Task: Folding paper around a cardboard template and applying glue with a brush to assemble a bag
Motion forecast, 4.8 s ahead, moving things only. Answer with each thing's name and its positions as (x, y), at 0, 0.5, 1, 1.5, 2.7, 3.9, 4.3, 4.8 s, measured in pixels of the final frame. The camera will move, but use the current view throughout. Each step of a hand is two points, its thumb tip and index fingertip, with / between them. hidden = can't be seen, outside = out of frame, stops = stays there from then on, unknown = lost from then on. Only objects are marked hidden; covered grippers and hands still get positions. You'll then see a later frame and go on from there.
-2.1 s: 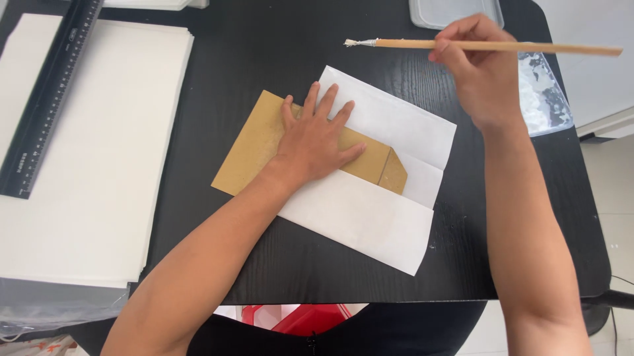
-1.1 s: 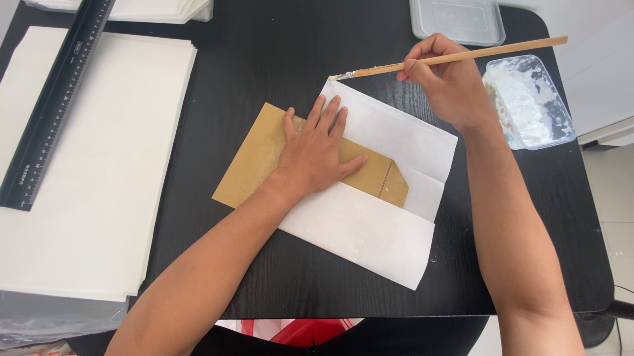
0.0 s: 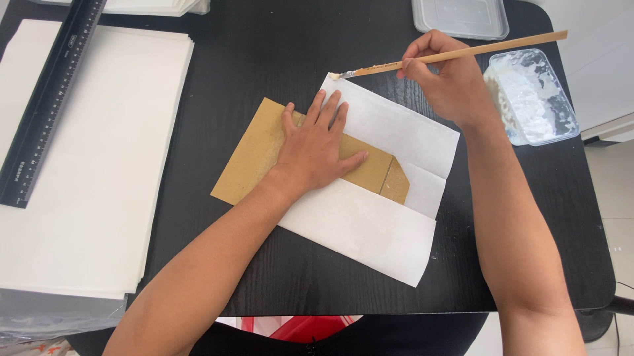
wooden-handled glue brush: (448, 55) (448, 56) (452, 54) (459, 52) (377, 8) (359, 8) (375, 6) (371, 4)
right hand: (406, 61)/(406, 64) (408, 62)/(406, 65) (414, 63)/(409, 65) (419, 62)/(414, 64) (376, 13)/(383, 31) (356, 13)/(355, 30) (370, 5)/(372, 22) (368, 7)/(367, 26)

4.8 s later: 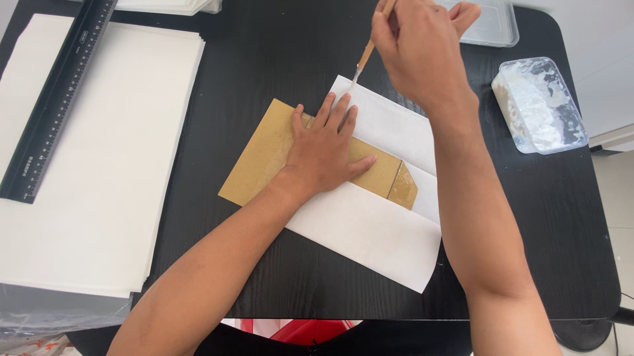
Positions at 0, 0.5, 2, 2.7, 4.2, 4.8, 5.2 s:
wooden-handled glue brush: (387, 10) (392, 7) (392, 11) (469, 62) (479, 51) (480, 45) (626, 53)
right hand: (384, 13)/(382, 32) (389, 11)/(393, 31) outside/(401, 32) (427, 57)/(420, 66) (434, 56)/(424, 65) (462, 50)/(454, 58) outside/(628, 45)

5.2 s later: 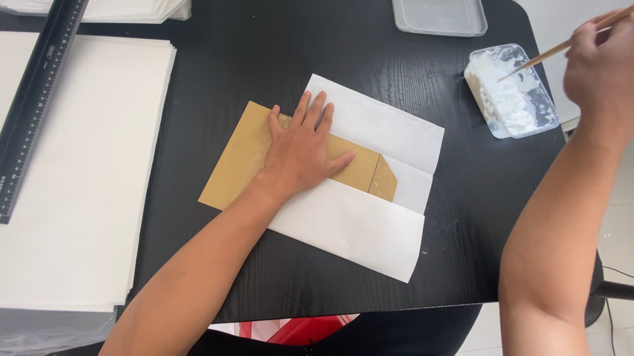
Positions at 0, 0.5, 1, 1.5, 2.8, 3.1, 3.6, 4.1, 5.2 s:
wooden-handled glue brush: (584, 35) (568, 39) (464, 39) (441, 45) (416, 51) (419, 49) (423, 48) (426, 39) (597, 44)
right hand: (591, 20)/(585, 27) (573, 27)/(565, 37) (460, 42)/(447, 46) (407, 56)/(401, 79) (380, 63)/(373, 67) (376, 60)/(369, 62) (387, 64)/(376, 68) (407, 54)/(393, 65) (611, 26)/(600, 33)

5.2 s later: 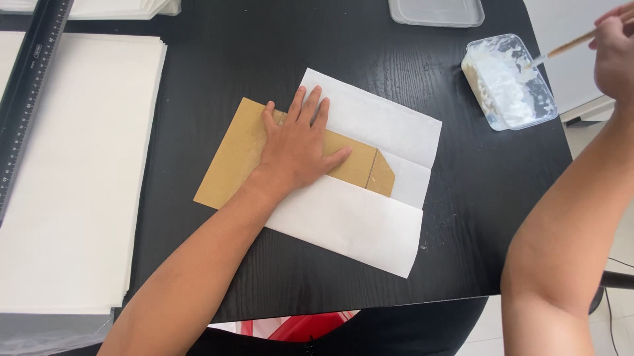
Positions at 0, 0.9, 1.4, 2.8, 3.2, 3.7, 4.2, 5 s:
wooden-handled glue brush: (596, 33) (581, 34) (585, 18) (459, 41) (461, 44) (462, 46) (472, 50) (474, 42)
right hand: (611, 13)/(599, 21) (583, 22)/(577, 24) (600, 2)/(587, 8) (425, 55)/(415, 58) (427, 60)/(420, 62) (427, 63)/(421, 67) (435, 72)/(423, 72) (438, 49)/(431, 55)

